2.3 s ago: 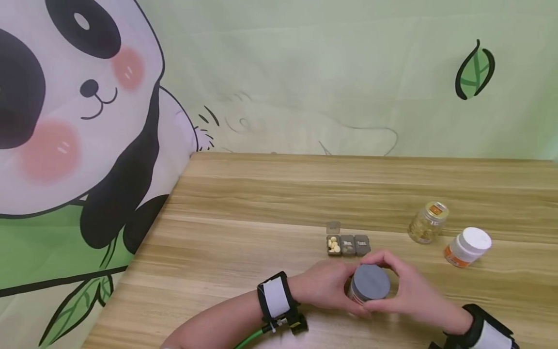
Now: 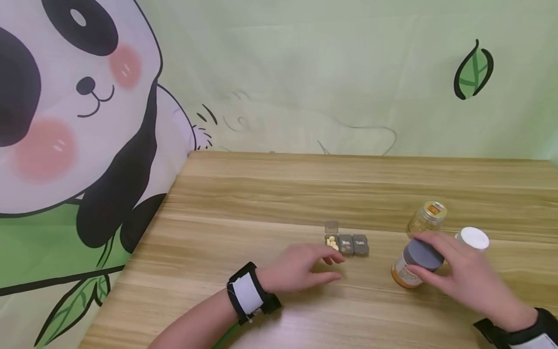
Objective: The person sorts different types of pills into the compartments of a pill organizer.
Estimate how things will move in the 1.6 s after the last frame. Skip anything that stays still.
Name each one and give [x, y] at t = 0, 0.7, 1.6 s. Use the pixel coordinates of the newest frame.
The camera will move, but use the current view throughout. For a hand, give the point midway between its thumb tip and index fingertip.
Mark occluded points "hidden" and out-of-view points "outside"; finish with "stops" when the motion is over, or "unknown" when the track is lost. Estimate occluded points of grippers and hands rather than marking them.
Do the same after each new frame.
pill bottle with white and orange label: [412, 269] [426, 252] [426, 252]
gray bottle cap: [425, 254] [439, 239] [439, 239]
left hand: [334, 261] [310, 225] unknown
right hand: [395, 247] [369, 238] unknown

